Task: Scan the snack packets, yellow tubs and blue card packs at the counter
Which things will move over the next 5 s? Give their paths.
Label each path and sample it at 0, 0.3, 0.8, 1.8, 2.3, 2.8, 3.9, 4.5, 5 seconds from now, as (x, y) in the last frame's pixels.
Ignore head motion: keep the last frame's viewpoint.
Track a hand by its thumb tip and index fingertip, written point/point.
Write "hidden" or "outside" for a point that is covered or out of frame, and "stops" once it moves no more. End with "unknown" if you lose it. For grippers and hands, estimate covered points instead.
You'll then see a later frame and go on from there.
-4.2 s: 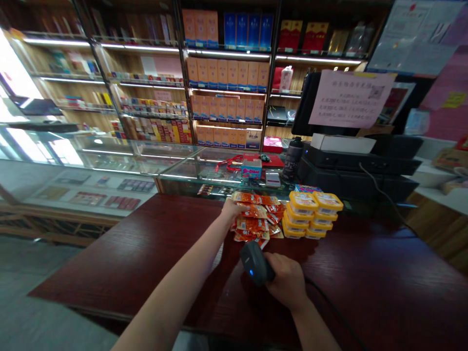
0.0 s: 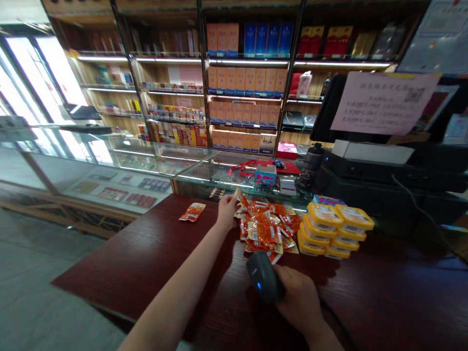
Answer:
dark gray barcode scanner: (264, 276) (265, 274) (266, 270) (269, 262) (270, 272) (270, 272) (274, 261) stops
orange snack packet: (240, 202) (221, 235) (220, 234) (220, 237) (220, 233) (204, 215) (200, 212) stops
orange snack packet: hidden hidden hidden hidden hidden hidden (263, 226) (265, 225) (228, 215)
left hand: (239, 196)/(237, 201) (217, 216)/(215, 220) (216, 218)/(217, 223) (212, 222)/(213, 223) (224, 227)/(222, 221) (216, 226)/(214, 223) (264, 239)/(268, 219) (261, 228)/(263, 225) (235, 221)/(231, 219)

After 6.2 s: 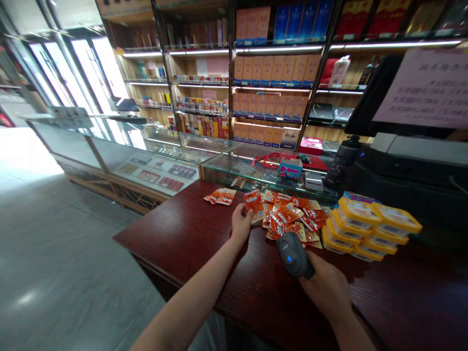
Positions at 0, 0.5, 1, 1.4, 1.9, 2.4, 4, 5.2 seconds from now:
dark gray barcode scanner: (292, 253) (290, 255) (291, 256) (291, 253) (291, 251) (291, 251) (291, 239) (293, 251)
orange snack packet: (254, 206) (222, 195) stops
orange snack packet: hidden hidden hidden (286, 211) (286, 211) (276, 200) hidden (255, 202)
left hand: (252, 210)/(252, 206) (214, 190)/(213, 188) (226, 202)/(227, 200) (256, 204)/(258, 202) (287, 220)/(280, 205) (278, 211)/(271, 203) unknown
right hand: (302, 268)/(299, 257) (301, 269)/(297, 259) (302, 269)/(297, 260) (304, 268)/(299, 261) (304, 268)/(299, 257) (304, 269)/(299, 257) (282, 250)/(282, 246) (304, 265)/(300, 251)

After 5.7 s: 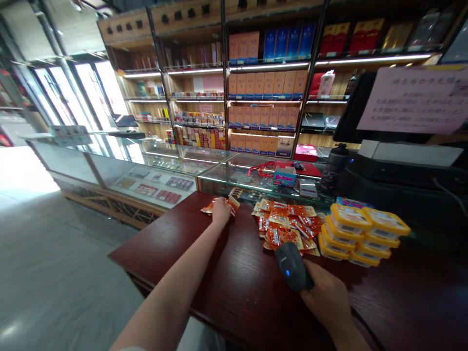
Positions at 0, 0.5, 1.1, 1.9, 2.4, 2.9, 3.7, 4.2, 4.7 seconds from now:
dark gray barcode scanner: (292, 266) (291, 267) (292, 264) (292, 262) (292, 260) (293, 251) (293, 265) stops
orange snack packet: hidden hidden hidden (275, 209) (254, 215) (255, 215) (250, 214) (219, 203) (220, 203)
left hand: (228, 206)/(229, 202) (236, 215)/(236, 210) (244, 213)/(245, 206) (281, 206)/(276, 205) (256, 220)/(250, 215) (258, 220)/(254, 214) (252, 217)/(247, 211) (211, 201)/(212, 199) (225, 212)/(222, 204)
right hand: (306, 280)/(297, 266) (306, 280)/(297, 266) (304, 276)/(297, 265) (307, 277)/(299, 263) (302, 273)/(297, 256) (291, 264)/(290, 254) (304, 276)/(299, 262) stops

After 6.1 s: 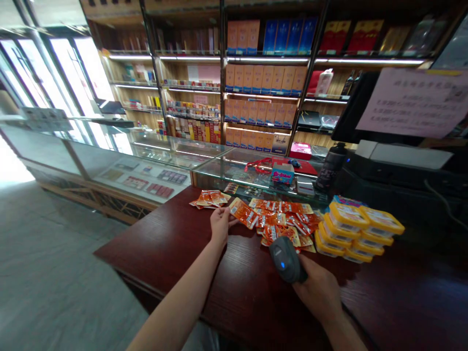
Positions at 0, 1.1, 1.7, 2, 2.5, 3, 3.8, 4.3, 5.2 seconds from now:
dark gray barcode scanner: (286, 259) (279, 250) (288, 260) (286, 259) (284, 259) (283, 259) (283, 265) (288, 268) (285, 263)
orange snack packet: (244, 214) (244, 218) (238, 213) (238, 209) (231, 201) (231, 202) (231, 202) (231, 202) hidden
orange snack packet: hidden hidden hidden hidden hidden (258, 205) (255, 211) (258, 213) (223, 201)
left hand: (231, 206)/(228, 211) (232, 208)/(231, 212) (233, 198)/(234, 198) (244, 221)/(244, 220) (245, 208)/(245, 210) (254, 206)/(251, 205) (242, 206)/(240, 209) (245, 208)/(243, 211) (221, 206)/(224, 207)
right hand: (297, 272)/(291, 260) (288, 264)/(285, 253) (300, 270)/(294, 255) (298, 271)/(291, 256) (297, 271)/(289, 258) (298, 272)/(289, 257) (295, 278)/(285, 263) (294, 280)/(285, 267) (295, 274)/(288, 262)

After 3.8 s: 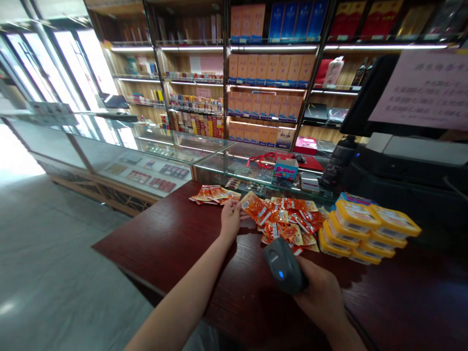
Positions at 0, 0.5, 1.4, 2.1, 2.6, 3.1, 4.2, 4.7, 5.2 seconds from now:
orange snack packet: (256, 208) (259, 210) (223, 196) (225, 194) (225, 194) hidden hidden hidden hidden
orange snack packet: hidden hidden hidden (261, 205) (267, 204) (257, 192) (255, 207) (229, 195) hidden
left hand: (242, 202)/(239, 205) (245, 204)/(243, 207) (221, 201)/(224, 202) (244, 209)/(245, 204) (259, 203)/(258, 204) (245, 188)/(243, 190) (246, 203)/(247, 205) (220, 198)/(222, 199) unknown

